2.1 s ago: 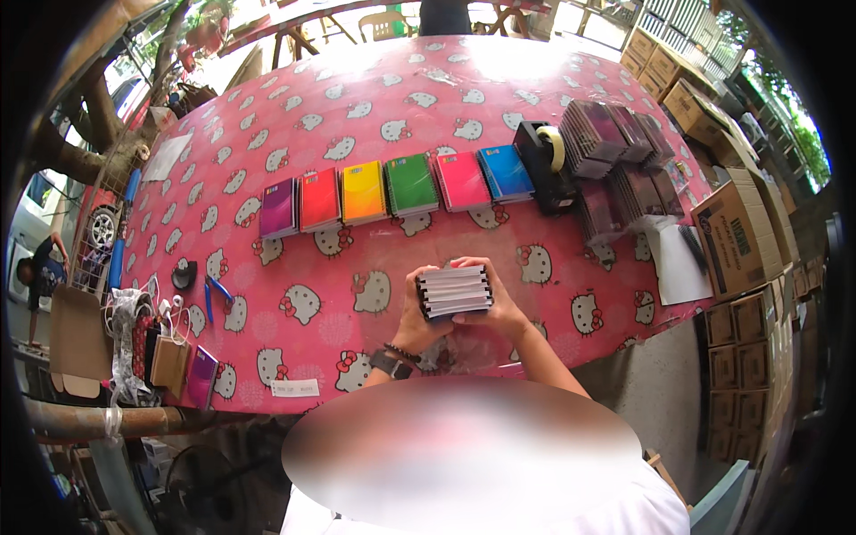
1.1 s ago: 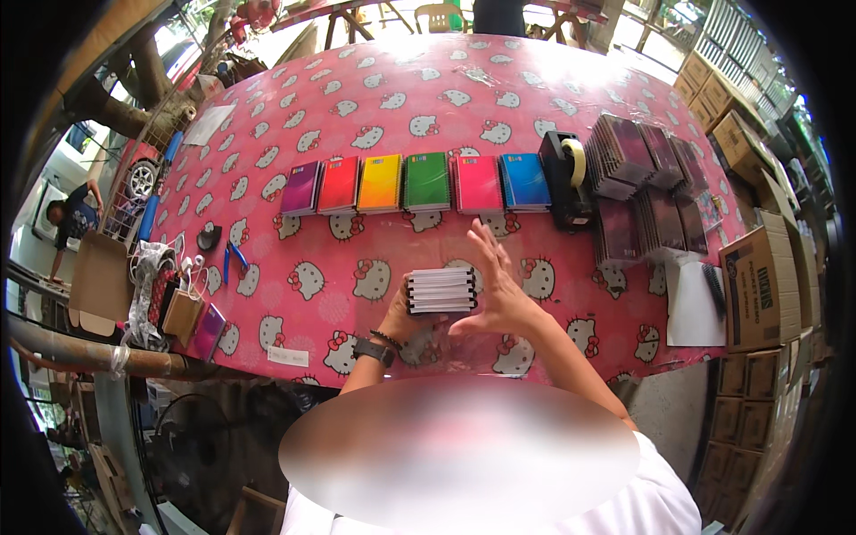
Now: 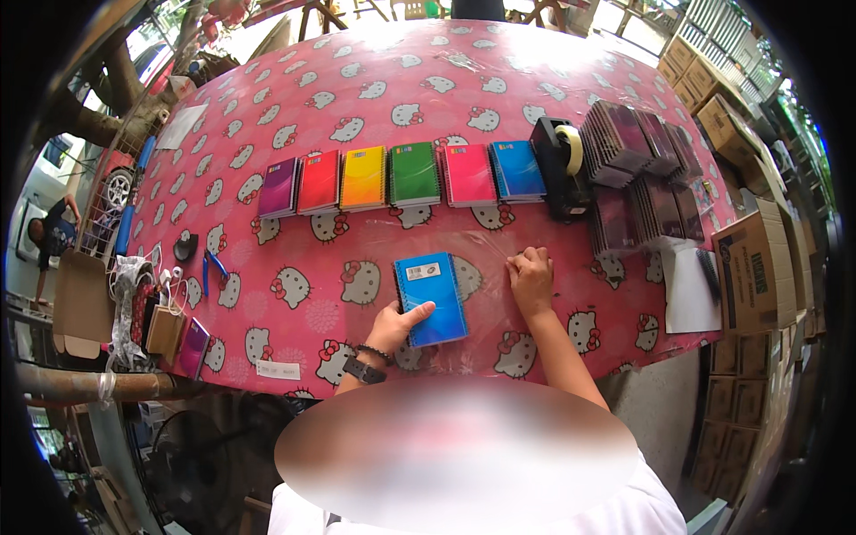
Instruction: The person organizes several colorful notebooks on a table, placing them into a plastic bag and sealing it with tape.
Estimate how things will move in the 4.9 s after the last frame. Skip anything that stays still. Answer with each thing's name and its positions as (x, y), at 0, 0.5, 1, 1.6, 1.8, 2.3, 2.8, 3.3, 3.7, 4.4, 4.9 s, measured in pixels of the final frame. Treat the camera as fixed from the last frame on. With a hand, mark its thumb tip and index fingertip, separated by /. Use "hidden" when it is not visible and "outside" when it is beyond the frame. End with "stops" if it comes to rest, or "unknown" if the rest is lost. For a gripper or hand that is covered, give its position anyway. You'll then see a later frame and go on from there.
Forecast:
clear plastic wrapping sheet: (447, 302) (448, 301) (449, 301) (443, 295) (432, 292) (434, 297) (436, 295) (423, 298) (441, 303) (430, 306) (416, 307)
left hand: (430, 302)/(419, 307) (427, 328)/(394, 295) (415, 342)/(402, 303) (421, 292)/(398, 268) (430, 285)/(399, 267) (429, 293)/(400, 268) (427, 292)/(402, 267) (421, 300)/(395, 281) (419, 298)/(403, 282) (412, 298)/(384, 280) (371, 325)/(358, 309)
right hand: (506, 264)/(511, 262) (507, 259)/(510, 258) (505, 267)/(508, 263) (458, 301)/(455, 279) (439, 306)/(444, 284) (457, 298)/(472, 276) (459, 313)/(470, 286) (434, 320)/(458, 266) (456, 312)/(467, 263) (447, 316)/(449, 270) (442, 318)/(438, 277)

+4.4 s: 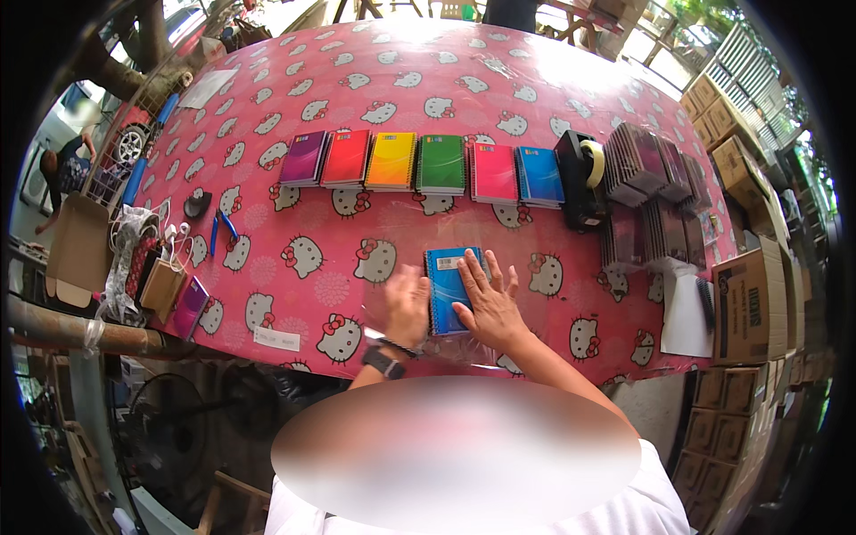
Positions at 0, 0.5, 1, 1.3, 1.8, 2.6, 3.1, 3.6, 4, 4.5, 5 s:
stack of small spiral notebooks: (453, 290) (456, 291) (456, 291) (456, 291) (457, 289) (457, 287) (463, 290) (463, 289) (462, 288) (462, 286) (458, 265)
clear plastic wrapping sheet: (444, 293) (429, 293) (456, 287) (460, 288) (458, 288) (456, 287) (462, 288) (462, 288) (462, 287) (462, 286) (459, 259)
strip of clear tape: hidden hidden hidden hidden hidden hidden hidden (602, 226) (498, 235) hidden hidden
left hand: (427, 283)/(401, 262) (382, 304)/(370, 287) (440, 288)/(414, 269) (409, 321)/(403, 295) (434, 307)/(438, 277) (459, 309)/(461, 261) (465, 312)/(463, 260) unknown
right hand: (459, 306)/(468, 261) (454, 306)/(457, 265) (439, 276)/(453, 281) (454, 277)/(456, 281) (463, 306)/(447, 288) (449, 324)/(459, 243) (592, 211)/(602, 203) (601, 224)/(610, 221) (509, 242)/(513, 233) (497, 304)/(512, 288) (482, 293)/(486, 242)

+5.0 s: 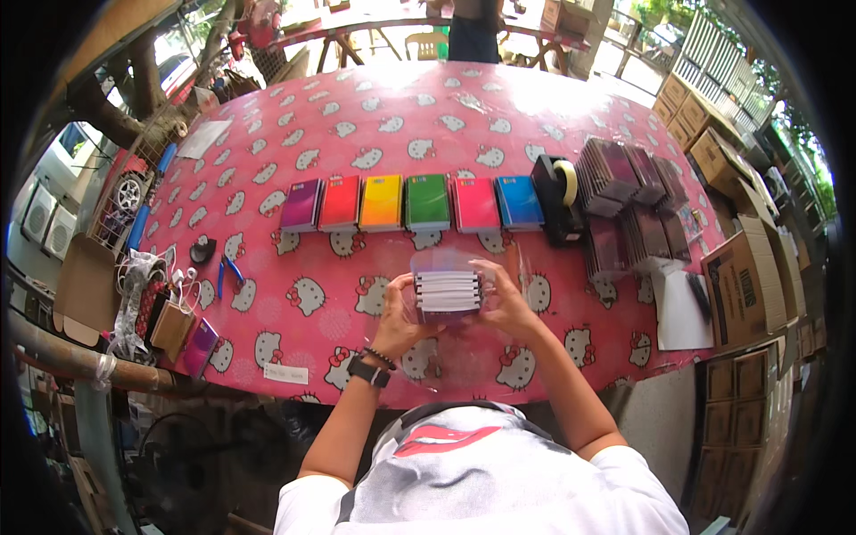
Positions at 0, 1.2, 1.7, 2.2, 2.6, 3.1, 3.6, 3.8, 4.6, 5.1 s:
stack of small spiral notebooks: (447, 293) (447, 299) (461, 295) (466, 297) (454, 296) (448, 294) (448, 295) (457, 301) stops
clear plastic wrapping sheet: (447, 288) (447, 293) (460, 288) (464, 290) (452, 293) (448, 289) (448, 291) stops
left hand: (440, 323)/(420, 279) (433, 348)/(457, 300) (432, 344)/(461, 301) (434, 344)/(464, 301) (430, 348)/(459, 299) (453, 320)/(456, 292) (457, 320)/(442, 268) (455, 317)/(453, 296) (446, 308)/(446, 291) (447, 314)/(434, 279)
right hand: (472, 316)/(470, 269) (486, 339)/(452, 316) (578, 213)/(582, 218) (555, 245)/(554, 250) (444, 292)/(469, 279) (466, 299)/(466, 293) (461, 301)/(457, 283) (467, 323)/(456, 278) (458, 314)/(462, 295) (450, 286)/(456, 281)

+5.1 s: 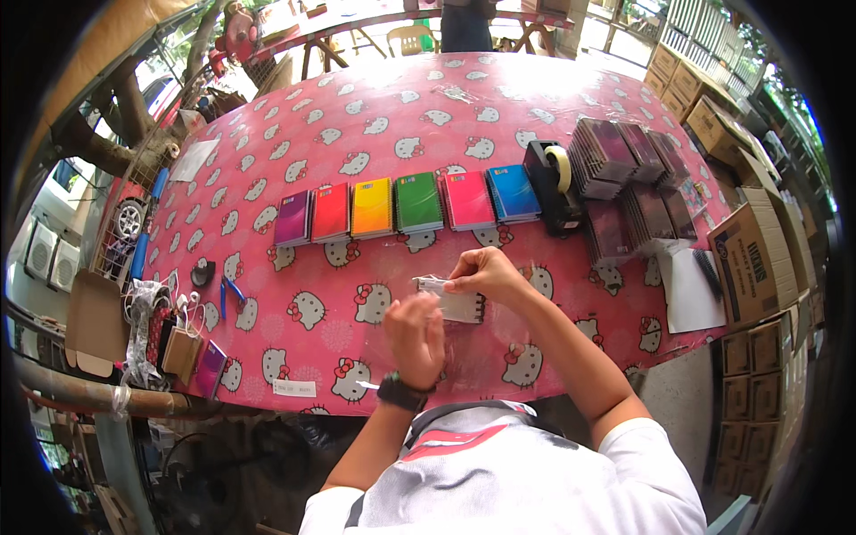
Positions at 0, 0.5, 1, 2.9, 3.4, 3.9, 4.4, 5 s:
left hand: (444, 319)/(426, 286) (463, 345)/(464, 302) (457, 343)/(460, 302) (458, 314)/(420, 246) (427, 259)/(416, 221) (428, 253)/(425, 228) (402, 318)/(404, 300) (415, 352)/(430, 303)
right hand: (447, 289)/(452, 283) (575, 199)/(578, 203) (576, 226)/(575, 236) (470, 305)/(464, 254) (478, 248)/(485, 240) (482, 234)/(486, 240) (497, 319)/(464, 312) (506, 334)/(455, 323)

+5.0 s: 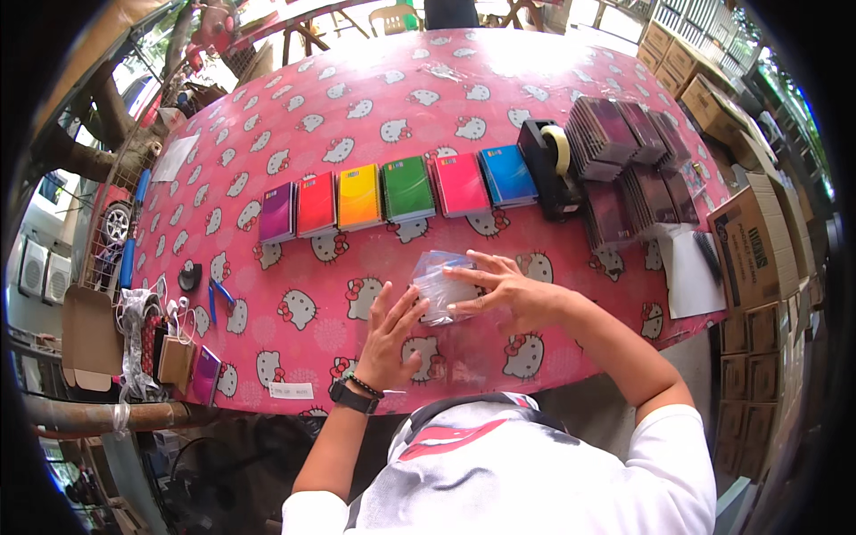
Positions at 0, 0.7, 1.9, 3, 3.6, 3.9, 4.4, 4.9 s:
left hand: (413, 349)/(427, 300) (424, 334)/(451, 298) (419, 332)/(452, 295) (436, 279)/(426, 249) (446, 320)/(438, 264) (441, 308)/(443, 290) (435, 282)/(395, 244) (465, 332)/(456, 291)
right hand: (508, 327)/(454, 319) (510, 222)/(507, 219) (435, 279)/(455, 275) (443, 254)/(429, 238) (469, 311)/(449, 282) (457, 313)/(452, 290) (447, 289)/(458, 278) (459, 260)/(461, 259)

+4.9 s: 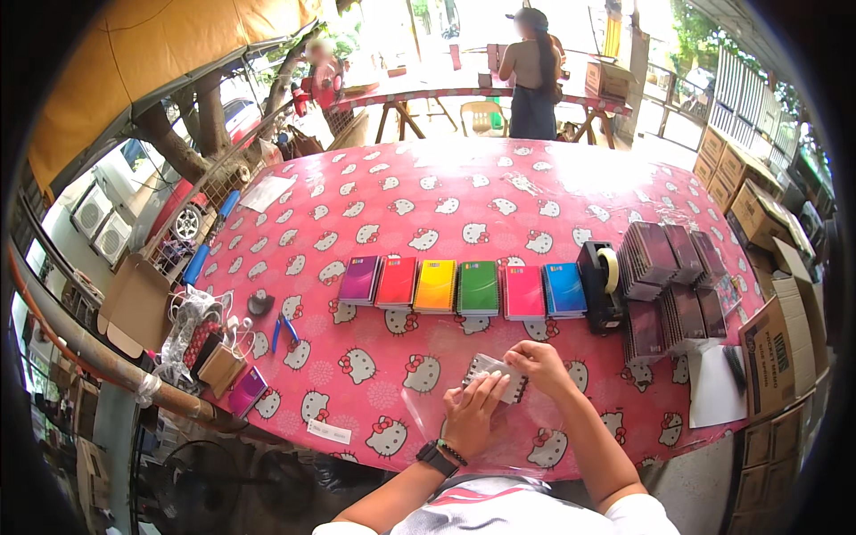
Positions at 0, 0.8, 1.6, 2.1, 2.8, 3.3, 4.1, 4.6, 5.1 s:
stack of small spiral notebooks: (496, 380) (498, 378) (506, 381) (504, 380) (615, 392) (657, 310) (653, 319) stops
clear plastic wrapping sheet: (496, 377) (498, 376) (506, 378) (505, 379) (615, 392) (657, 310) (653, 319) stops
purple spiral notebook: (358, 278) (358, 278) (358, 278) (358, 278) (358, 278) (358, 278) (358, 278) (358, 278) (363, 260)
left hand: (505, 415)/(507, 378) (506, 420)/(505, 378) (512, 417)/(516, 365) (499, 417)/(514, 364) (580, 377)/(580, 381) (524, 434)/(518, 412) (432, 424)/(415, 400) (435, 439)/(429, 409) (430, 429)/(420, 399)
right hand: (514, 353)/(515, 353) (626, 310)/(625, 315) (502, 367)/(520, 347) (502, 359)/(511, 365) (596, 427)/(639, 383) (633, 339)/(653, 318) (550, 426)/(541, 403) (391, 323)/(381, 309) (379, 263)/(373, 254)

